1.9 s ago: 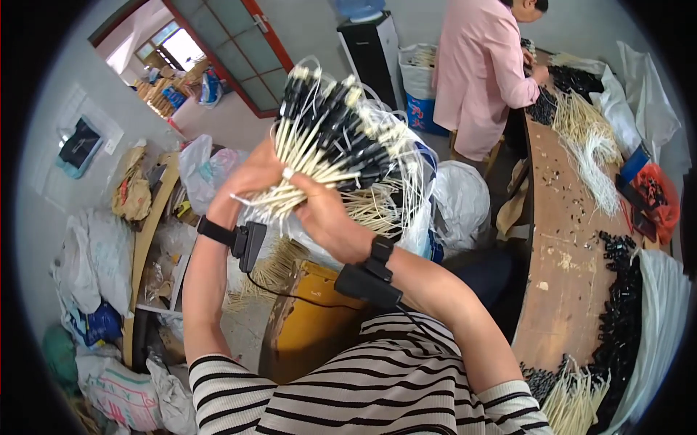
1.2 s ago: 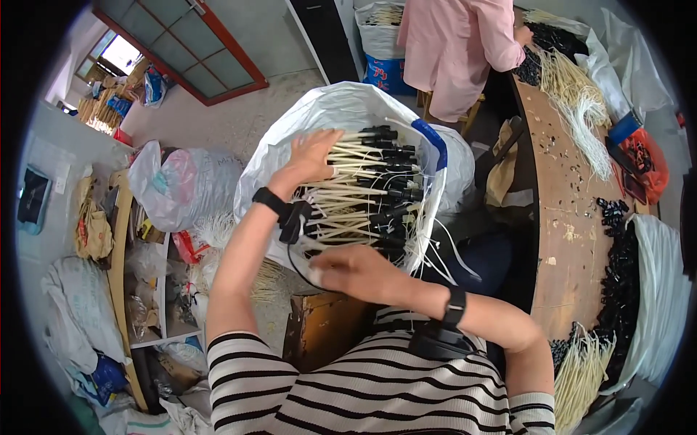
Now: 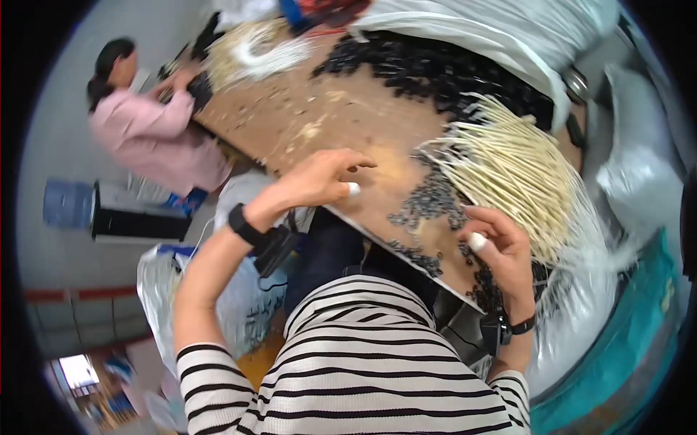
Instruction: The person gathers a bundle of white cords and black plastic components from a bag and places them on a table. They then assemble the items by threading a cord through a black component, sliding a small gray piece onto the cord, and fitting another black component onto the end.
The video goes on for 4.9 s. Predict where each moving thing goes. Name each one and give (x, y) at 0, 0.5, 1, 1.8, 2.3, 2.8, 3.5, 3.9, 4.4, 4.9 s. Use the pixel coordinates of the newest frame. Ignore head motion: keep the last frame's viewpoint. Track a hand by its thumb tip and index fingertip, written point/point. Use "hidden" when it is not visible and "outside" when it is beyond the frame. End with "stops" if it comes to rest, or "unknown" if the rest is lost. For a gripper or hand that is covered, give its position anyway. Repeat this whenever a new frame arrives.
handful of black plastic connectors: hidden (425, 86) (412, 108) (410, 136) (426, 137) (411, 132) stops
black plastic connector: hidden hidden hidden hidden hidden (393, 157) (399, 170) (410, 195) (394, 185) (380, 177)
cream cord with white string: hidden hidden hidden hidden hidden hidden (454, 193) (429, 213) (435, 219) (383, 169)
left hand: (347, 190)/(373, 163) (447, 79)/(454, 55) (419, 100)/(433, 68) (342, 137)/(341, 104) (412, 165)/(433, 140) (409, 198)/(431, 195) (395, 174)/(409, 163) (396, 187)/(420, 195) (397, 193)/(423, 182) (381, 192)/(384, 183)
right hand: (471, 237)/(466, 211) (487, 271)/(486, 261) (467, 235)/(466, 226) (461, 249)/(461, 240) (495, 235)/(500, 221) (491, 221)/(496, 216) (471, 233)/(474, 212) (450, 233)/(444, 210) (465, 224)/(469, 213) (485, 222)/(487, 232)

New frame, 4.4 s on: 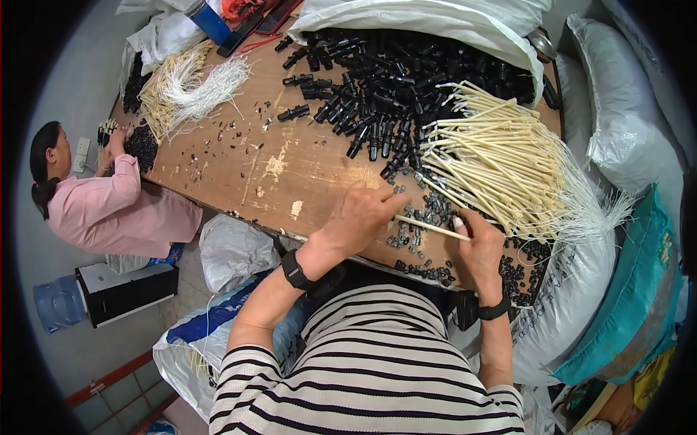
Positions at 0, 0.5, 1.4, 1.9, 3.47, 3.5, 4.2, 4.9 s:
black plastic connector: (376, 199) (357, 192) (401, 220) hidden hidden hidden (422, 228) (402, 227)
cream cord with white string: (429, 227) (361, 189) (380, 220) (341, 227) (350, 219) (350, 218) (390, 230) (342, 228)
left hand: (383, 212)/(408, 195) (362, 207)/(362, 197) (380, 223)/(404, 205) (388, 229)/(406, 220) (407, 216)/(414, 198) (405, 215)/(413, 198) (408, 232)/(420, 213) (394, 229)/(407, 216)
right hand: (459, 221)/(460, 209) (484, 225)/(487, 234) (420, 228)/(416, 220) (413, 233)/(413, 224) (414, 219)/(409, 218) (414, 219)/(409, 218) (441, 224)/(433, 211) (415, 234)/(414, 221)

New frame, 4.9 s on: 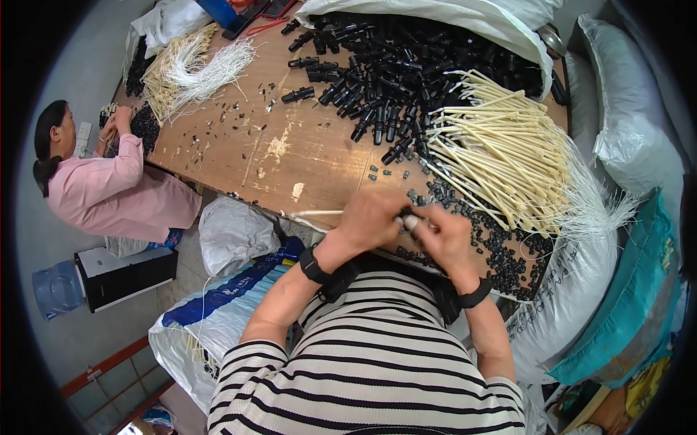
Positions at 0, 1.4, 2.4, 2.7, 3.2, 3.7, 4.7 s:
black plastic connector: (404, 213) (256, 149) stops
cream cord with white string: (343, 212) (257, 179) stops
black plastic connector: hidden (384, 183) (392, 192) (404, 203) (407, 213) hidden hidden
cream cord with white string: hidden (411, 199) (382, 196) (378, 202) (350, 208) (391, 205) (352, 208)
left hand: (396, 215)/(409, 203) (374, 183)/(390, 179) (389, 202)/(397, 188) (385, 206)/(404, 192) (398, 219)/(416, 202) (396, 209)/(405, 202) (414, 204)/(419, 189)
right hand: (417, 221)/(416, 208) (438, 223)/(431, 207) (420, 214)/(420, 205) (425, 209)/(424, 201) (418, 219)/(417, 208) (419, 212)/(418, 202) (418, 208)/(412, 202)

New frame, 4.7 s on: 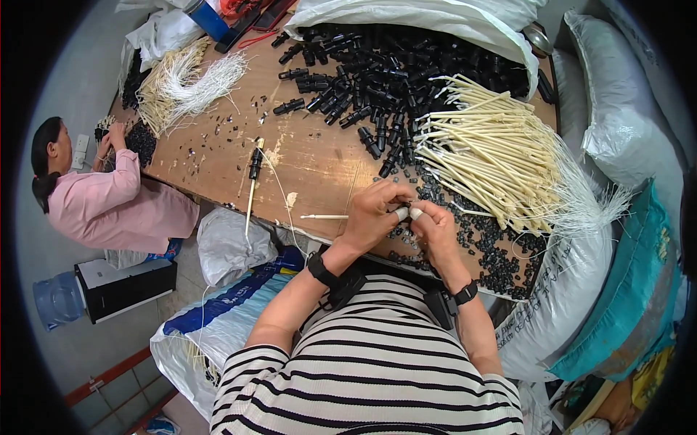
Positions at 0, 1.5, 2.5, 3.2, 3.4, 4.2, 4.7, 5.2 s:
cream cord with white string: (343, 216) (253, 149) (246, 181) stops
black plastic connector: hidden hidden (353, 162) (398, 215) (360, 181) (396, 208) (395, 202) (402, 213)
cream cord with white string: hidden hidden (414, 181) (378, 210) (348, 187) (374, 208) (381, 206) (347, 216)
left hand: (404, 210)/(409, 195) (258, 167)/(251, 149) (349, 167)/(362, 148) (383, 215)/(409, 205) (367, 193)/(373, 182) (382, 214)/(398, 197) (392, 215)/(402, 199) (386, 221)/(404, 203)
right hand: (409, 213)/(403, 208) (375, 214)/(372, 201) (449, 217)/(449, 206) (408, 216)/(416, 218) (459, 209)/(469, 213) (418, 214)/(417, 206) (419, 220)/(416, 211) (416, 220)/(412, 211)

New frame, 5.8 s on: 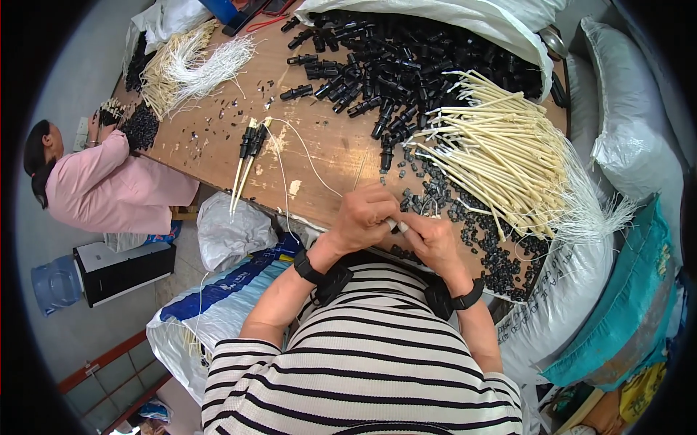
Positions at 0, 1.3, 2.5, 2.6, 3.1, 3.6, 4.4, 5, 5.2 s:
black plastic connector: (395, 227) hidden (274, 148) stops
cream cord with white string: (408, 225) (348, 205) (271, 175) stops
black plastic connector: hidden hidden (393, 150) (391, 152) (366, 160) (376, 173) (392, 198) (400, 219) (408, 221)
cream cord with white string: hidden hidden hidden hidden (415, 181) (376, 200) (376, 198) (370, 221) (382, 214)
left hand: (388, 218)/(394, 216) (405, 199)/(412, 187) (390, 161)/(393, 142) (391, 156)/(388, 147) (359, 165)/(370, 144) (409, 219)/(417, 209) (376, 200)/(394, 186) (386, 220)/(410, 202) (390, 212)/(400, 206)
right hand: (404, 224)/(396, 214) (419, 207)/(415, 206) (477, 207)/(481, 196) (488, 211)/(493, 203) (450, 217)/(448, 202) (429, 212)/(428, 196) (423, 211)/(419, 201) (413, 223)/(410, 211) (413, 222)/(411, 208)

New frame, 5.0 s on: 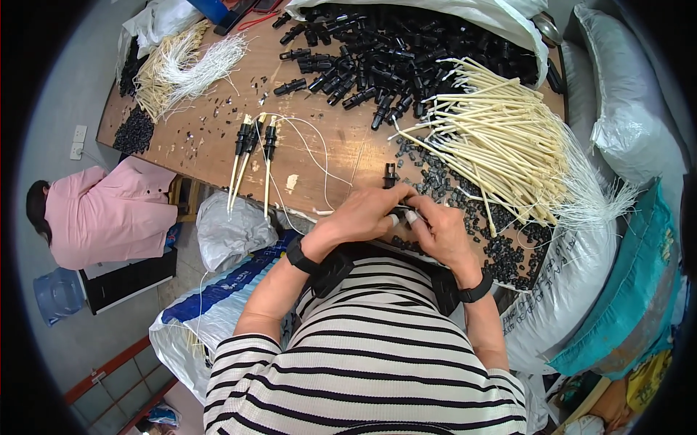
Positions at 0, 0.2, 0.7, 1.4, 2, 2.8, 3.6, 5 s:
black plastic connector: (401, 209) (408, 211) (424, 215) (413, 205) (413, 198) (405, 197) hidden (278, 143)
cream cord with white string: (370, 212) (382, 204) (393, 215) (386, 203) (353, 199) (350, 204) (345, 204) (271, 171)
black plastic connector: (390, 175) (390, 175) (365, 135) (366, 129) (366, 129) (366, 129) (366, 129) (385, 175)
left hand: (387, 210)/(410, 192) (390, 202)/(400, 195) (382, 171)/(394, 169) (403, 193)/(408, 186) (412, 201)/(427, 178) (402, 198)/(413, 190) (396, 206)/(409, 194) (383, 176)/(400, 167)
right hand: (414, 212)/(411, 200) (413, 211)/(411, 198) (438, 211)/(433, 202) (424, 200)/(419, 199) (424, 199)/(419, 193) (416, 210)/(415, 205) (415, 209)/(417, 199) (439, 214)/(437, 205)

